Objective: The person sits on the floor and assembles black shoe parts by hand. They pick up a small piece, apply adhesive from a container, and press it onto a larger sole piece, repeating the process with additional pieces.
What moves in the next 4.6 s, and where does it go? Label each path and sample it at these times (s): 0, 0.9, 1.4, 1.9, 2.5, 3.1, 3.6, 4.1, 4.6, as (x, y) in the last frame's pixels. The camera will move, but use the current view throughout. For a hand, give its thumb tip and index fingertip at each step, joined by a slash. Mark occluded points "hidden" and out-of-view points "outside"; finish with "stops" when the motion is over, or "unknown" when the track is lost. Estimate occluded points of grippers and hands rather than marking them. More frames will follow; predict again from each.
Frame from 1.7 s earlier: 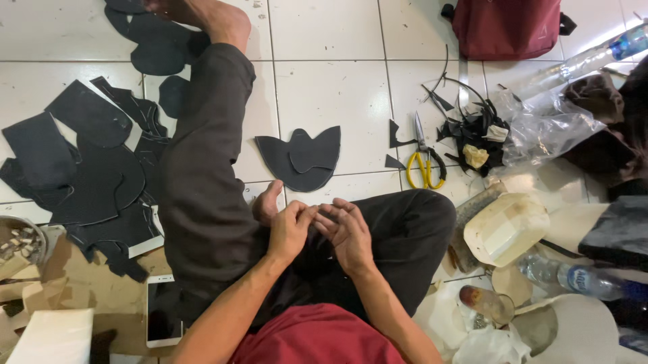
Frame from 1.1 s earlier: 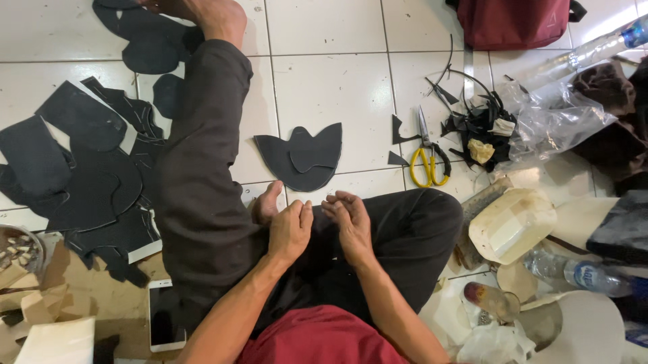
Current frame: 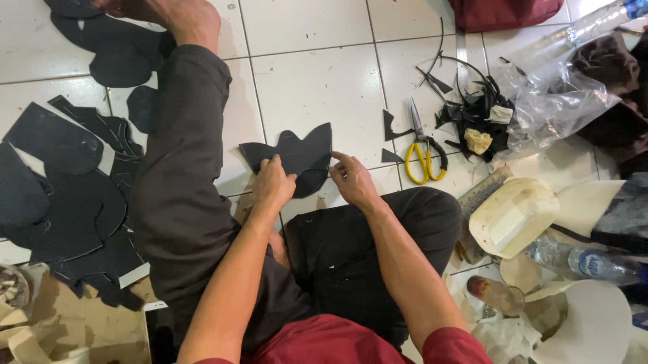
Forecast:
left hand: (295, 175)/(275, 157) (294, 171)/(279, 152) (267, 168)/(263, 156) (283, 170)/(279, 153) stops

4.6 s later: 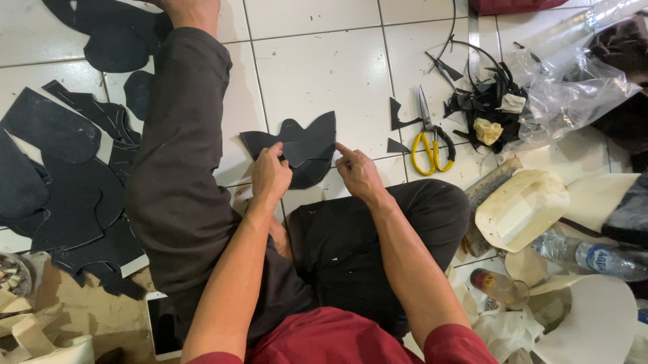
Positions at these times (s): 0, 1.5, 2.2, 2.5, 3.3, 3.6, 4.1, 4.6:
left hand: (284, 163)/(280, 147) (284, 164)/(279, 147) (262, 157)/(259, 142) (262, 167)/(256, 152) (323, 199)/(314, 182) (335, 205)/(333, 198) (317, 197)/(309, 199) (312, 191)/(306, 195)
right hand: (339, 165)/(336, 145) (339, 163)/(335, 145) (361, 144)/(359, 151) (363, 147)/(356, 157) (325, 210)/(321, 173) (304, 234)/(302, 197) (309, 225)/(315, 190) (313, 232)/(321, 188)

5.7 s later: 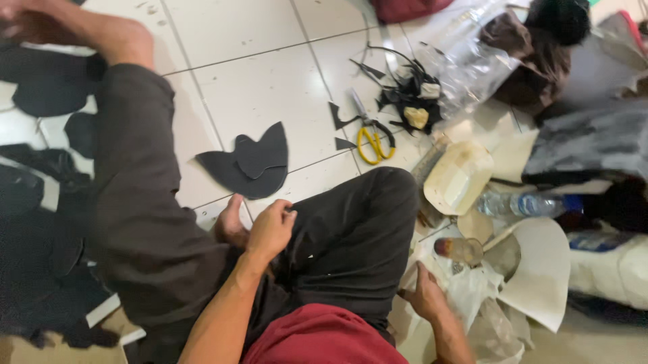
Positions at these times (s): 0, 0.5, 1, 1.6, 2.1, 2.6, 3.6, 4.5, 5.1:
beige square cover sheet: (475, 226) (475, 226) (475, 226) (475, 226) (475, 226) (475, 226) (475, 226) (487, 222) (504, 211)
left hand: (293, 213)/(291, 206) (292, 214)/(289, 208) (294, 218)/(291, 209) (298, 220)/(293, 211) (296, 221)/(291, 211) (295, 222)/(291, 212) (295, 223)/(291, 215) (296, 223)/(291, 215) (282, 205)/(277, 189)
right hand: (400, 292)/(420, 262) (401, 283)/(426, 255) (402, 277)/(427, 252) (394, 283)/(408, 265) (413, 312)/(421, 314) (384, 333)/(386, 352) (465, 230)/(480, 208) (468, 222)/(496, 219) (490, 208)/(502, 194)

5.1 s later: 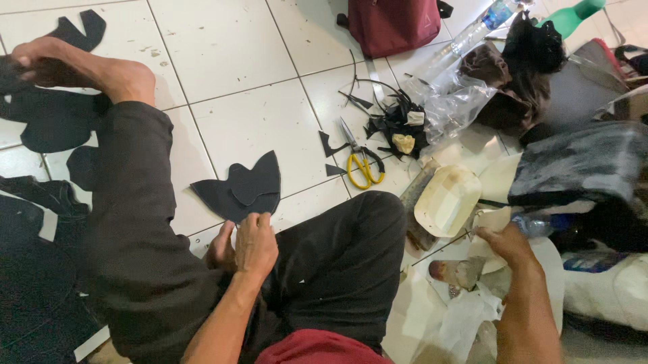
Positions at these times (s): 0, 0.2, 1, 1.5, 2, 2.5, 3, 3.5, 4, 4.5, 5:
small square glue container: hidden hidden (308, 167) (290, 157) (297, 160) (303, 162) (305, 160) (308, 140) stops
beige square cover sheet: (490, 231) (488, 222) (309, 163) (294, 151) (298, 152) (311, 155) (382, 139) (390, 131) (364, 126) stops
left hand: (273, 230)/(269, 215) (262, 232)/(261, 216) (274, 238)/(259, 222) (277, 238)/(261, 225) (290, 226)/(283, 220) (301, 180)/(284, 139) (309, 174)/(293, 145) (299, 149)/(269, 126) (233, 191)/(230, 189) (234, 202)/(221, 190) (268, 216)/(262, 200)
right hand: (477, 228)/(488, 214) (473, 221)/(487, 214) (303, 187)/(318, 165) (283, 181)/(309, 139) (303, 171)/(307, 165) (322, 162)/(324, 163) (398, 126)/(404, 135) (405, 140)/(431, 144) (341, 146)/(336, 148) (289, 189)/(292, 203) (263, 182)/(273, 177)

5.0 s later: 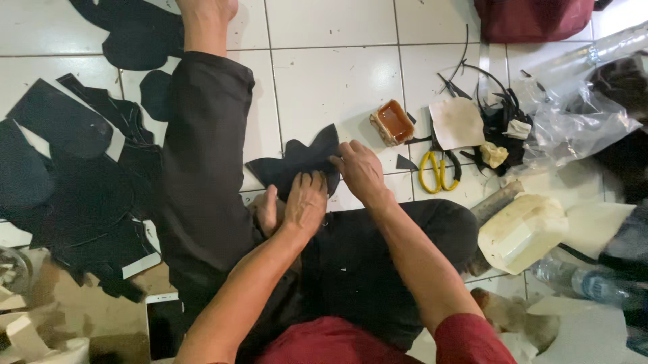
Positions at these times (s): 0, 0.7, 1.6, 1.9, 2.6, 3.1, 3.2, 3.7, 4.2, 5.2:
small black curved shoe piece: (313, 155) (312, 148) (317, 153) (315, 154) (317, 153) (318, 152) (318, 151) (320, 156) (319, 159) (247, 101)
left hand: (325, 194)/(322, 176) (321, 199)/(320, 172) (307, 173)/(321, 173) (307, 172)/(320, 175) (310, 172)/(316, 179) (326, 149)/(316, 157) (328, 145)/(318, 159) (334, 142)/(313, 158) (329, 147)/(315, 172) (256, 118)/(244, 115)
right hand: (331, 159)/(342, 156) (303, 153)/(304, 150) (320, 186)/(321, 191) (316, 185)/(318, 190) (356, 173)/(359, 176) (304, 183)/(306, 183) (302, 184)/(302, 183) (300, 186)/(303, 190) (297, 187)/(299, 190) (318, 201)/(319, 196)

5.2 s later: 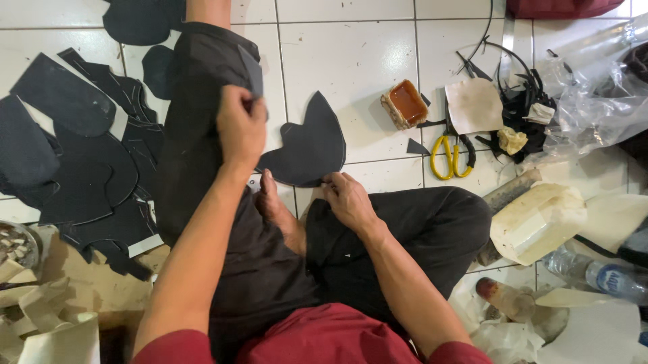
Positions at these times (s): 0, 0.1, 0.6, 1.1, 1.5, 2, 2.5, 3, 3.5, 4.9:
small black curved shoe piece: (251, 81) (245, 89) (283, 126) (350, 179) (355, 175) stops
left hand: (260, 99)/(248, 96) (244, 103)/(230, 102) (279, 141)/(273, 132) (339, 194)/(337, 190) (349, 209)/(333, 182) (291, 155)/(279, 135) (285, 167)/(273, 146) (282, 162)/(285, 129) stops
right hand: (325, 187)/(325, 182) (324, 186)/(326, 180) (328, 183)/(332, 175) (378, 166)/(373, 169) (372, 165)/(374, 154) (407, 139)/(435, 112) (398, 119)/(422, 88) (398, 146)/(403, 123) (335, 150)/(332, 141) (324, 173)/(314, 161)

